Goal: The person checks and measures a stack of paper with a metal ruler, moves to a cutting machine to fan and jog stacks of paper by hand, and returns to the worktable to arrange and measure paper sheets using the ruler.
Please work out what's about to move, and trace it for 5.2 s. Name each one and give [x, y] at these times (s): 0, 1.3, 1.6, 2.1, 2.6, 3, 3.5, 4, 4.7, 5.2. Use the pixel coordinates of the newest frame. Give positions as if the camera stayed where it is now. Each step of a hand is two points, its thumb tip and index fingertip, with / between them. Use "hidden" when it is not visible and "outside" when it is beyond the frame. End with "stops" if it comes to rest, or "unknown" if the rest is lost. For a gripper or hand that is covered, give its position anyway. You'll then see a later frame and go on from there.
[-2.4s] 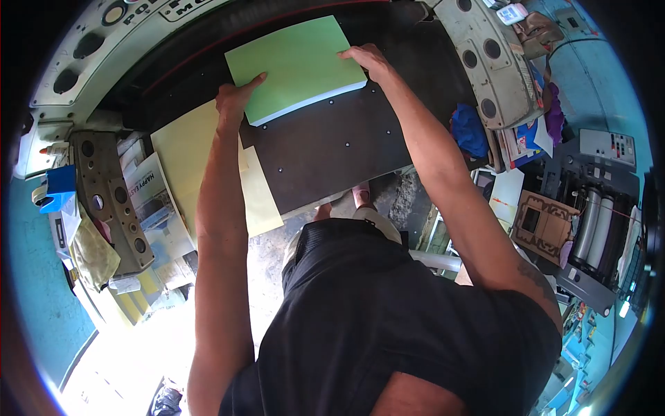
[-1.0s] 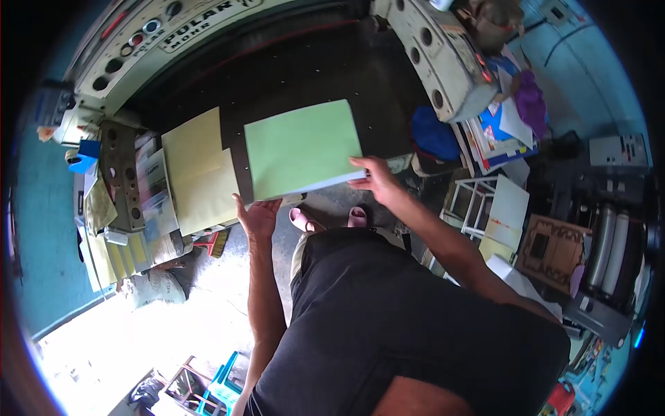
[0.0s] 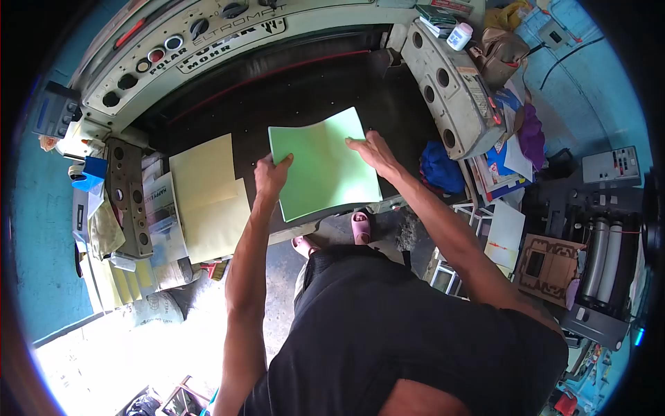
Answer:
green-topped paper stack: [323, 166] [319, 151] [316, 148] [322, 152] [319, 159] [296, 142] [298, 114] [303, 124] [315, 115] [294, 122]
left hand: [291, 159]/[283, 159] [293, 173]/[274, 156] [293, 170]/[273, 154] [296, 178]/[277, 160] [295, 178]/[287, 166] [253, 172]/[232, 147] [268, 131]/[246, 121] [282, 147]/[255, 135] [318, 126]/[308, 87] [249, 131]/[231, 113]
right hand: [352, 143]/[357, 146] [351, 157]/[326, 116] [345, 150]/[317, 108] [320, 159]/[306, 135] [314, 166]/[298, 143] [321, 147]/[317, 108] [330, 127]/[331, 101] [329, 136]/[331, 103] [334, 134]/[335, 101] [338, 123]/[337, 106]

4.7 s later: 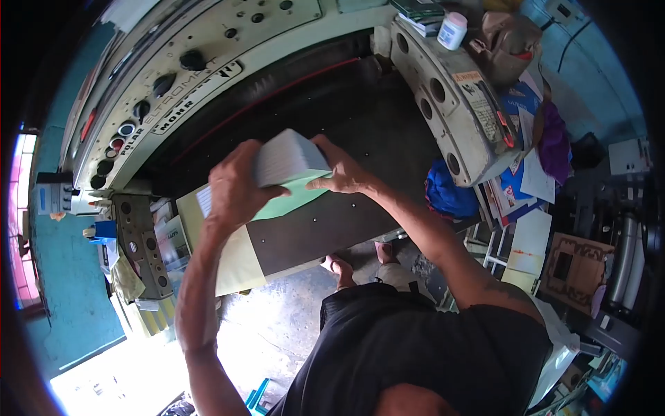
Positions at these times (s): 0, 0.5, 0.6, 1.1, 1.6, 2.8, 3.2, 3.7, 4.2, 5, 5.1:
green-topped paper stack: [283, 175] [263, 185] [269, 179] [287, 157] [286, 151] [296, 177] [297, 190] [277, 244] [186, 355] [112, 337] [114, 333]
left hand: [283, 192]/[263, 152] [216, 209]/[202, 185] [228, 202]/[217, 182] [258, 183]/[245, 174] [264, 183]/[253, 174] [244, 191]/[255, 188] [247, 206]/[257, 204] [236, 264]/[250, 261] [166, 365]/[175, 356] [99, 341]/[103, 333] [101, 338]/[106, 331]
right hand: [311, 187]/[309, 146] [312, 176]/[311, 152] [313, 169]/[313, 145] [323, 155]/[325, 125] [320, 155]/[319, 125] [325, 146]/[328, 143] [328, 163]/[330, 160] [301, 207]/[306, 202] [188, 350]/[195, 326] [104, 333]/[103, 320] [108, 330]/[109, 316]

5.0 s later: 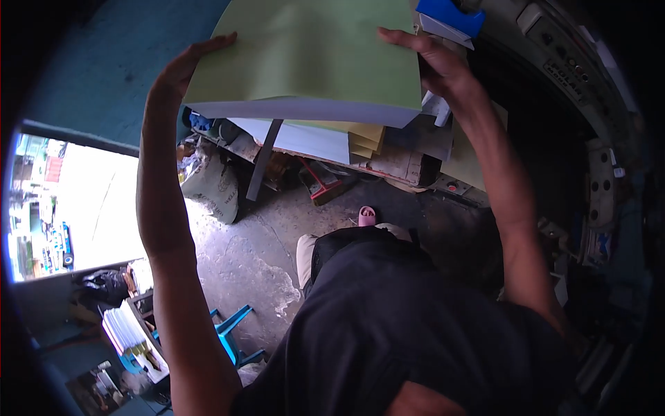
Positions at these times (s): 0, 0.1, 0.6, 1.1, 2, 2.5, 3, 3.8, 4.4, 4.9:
green-topped paper stack: [310, 57] [300, 62] [292, 78] [293, 80] [298, 84] [296, 84] [300, 82] [296, 82] stops
left hand: [227, 39]/[242, 45] [225, 46]/[243, 54] [238, 55]/[254, 63] [239, 57]/[254, 63] [244, 62]/[258, 69] [244, 64]/[257, 68] [249, 64]/[264, 72] [243, 63]/[262, 68] stops
right hand: [387, 31]/[381, 25] [360, 41]/[356, 39] [328, 55]/[341, 57] [328, 57]/[342, 58] [329, 68]/[347, 57] [332, 67]/[348, 61] [340, 67]/[347, 66] [337, 67]/[349, 68] [342, 65]/[352, 66] [327, 66]/[347, 65]

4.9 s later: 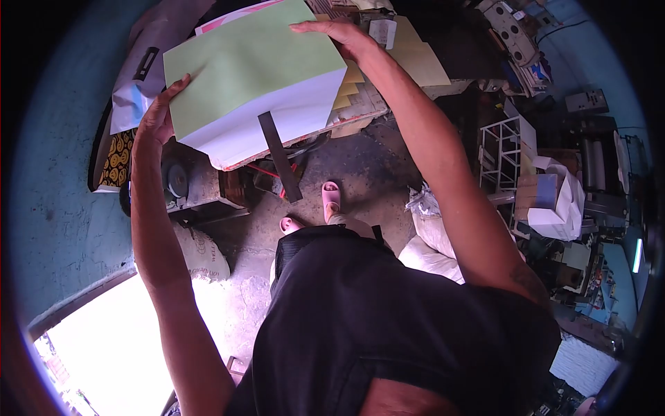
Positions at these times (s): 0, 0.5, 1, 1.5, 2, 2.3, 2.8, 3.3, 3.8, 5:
green-topped paper stack: [253, 73] [252, 76] [253, 76] [266, 61] [272, 52] [277, 50] [274, 55] [252, 69] [256, 71] [249, 68]
left hand: [184, 79]/[194, 81] [181, 79]/[193, 78] [183, 80]/[193, 83] [268, 97]/[226, 52] [342, 86]/[345, 22] [343, 86]/[341, 20] [339, 88]/[335, 23] [334, 89]/[324, 28] [330, 91]/[323, 32] [224, 134]/[187, 139]
right hand: [291, 33]/[295, 30] [291, 32]/[296, 32] [294, 35]/[301, 32] [299, 29]/[300, 27] [292, 35]/[301, 39] [293, 32]/[303, 40] [292, 32]/[308, 39] [284, 36]/[293, 30] stops

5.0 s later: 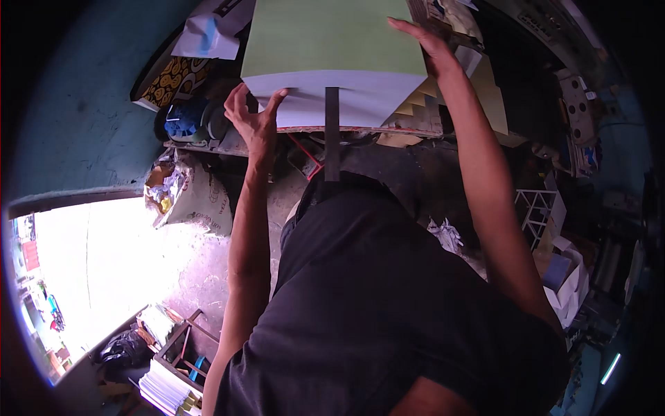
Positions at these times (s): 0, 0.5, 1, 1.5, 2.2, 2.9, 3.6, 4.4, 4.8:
left hand: [286, 92]/[248, 83] [284, 90]/[258, 78] [283, 91]/[257, 81] [308, 92]/[251, 72] [362, 92]/[375, 41] [367, 91]/[376, 47] [384, 92]/[403, 46] [391, 89]/[404, 44] [308, 34]/[314, 10]

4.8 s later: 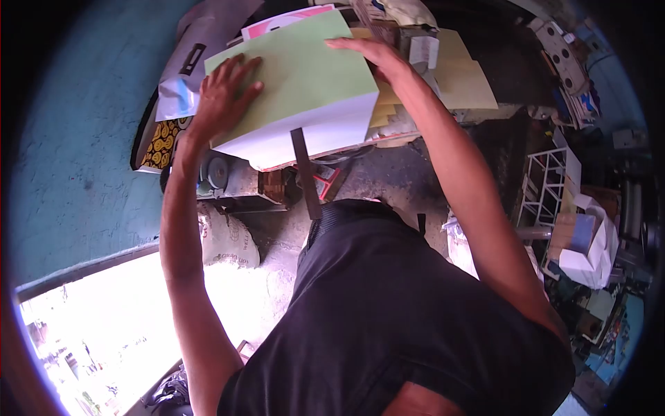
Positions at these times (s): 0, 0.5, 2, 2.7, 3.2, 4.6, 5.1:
long metal ruler: [306, 173] [306, 173] [358, 274] [281, 114] [257, 111] stops
yellow paper sheet: [452, 57] [452, 57] [452, 57] [452, 57] [452, 57] [438, 59] [482, 26]
left hand: [257, 85]/[255, 58] [262, 89]/[257, 59] [266, 93]/[257, 60] [252, 85]/[254, 57] [263, 93]/[261, 61] [474, 150]/[456, 128] [468, 158]/[451, 133]
right hand: [332, 46]/[328, 45] [343, 39]/[359, 34] [401, 354]/[403, 351] [284, 184]/[290, 188] [551, 415]/outside [452, 57]/[469, 54] [506, 16]/[508, 16]

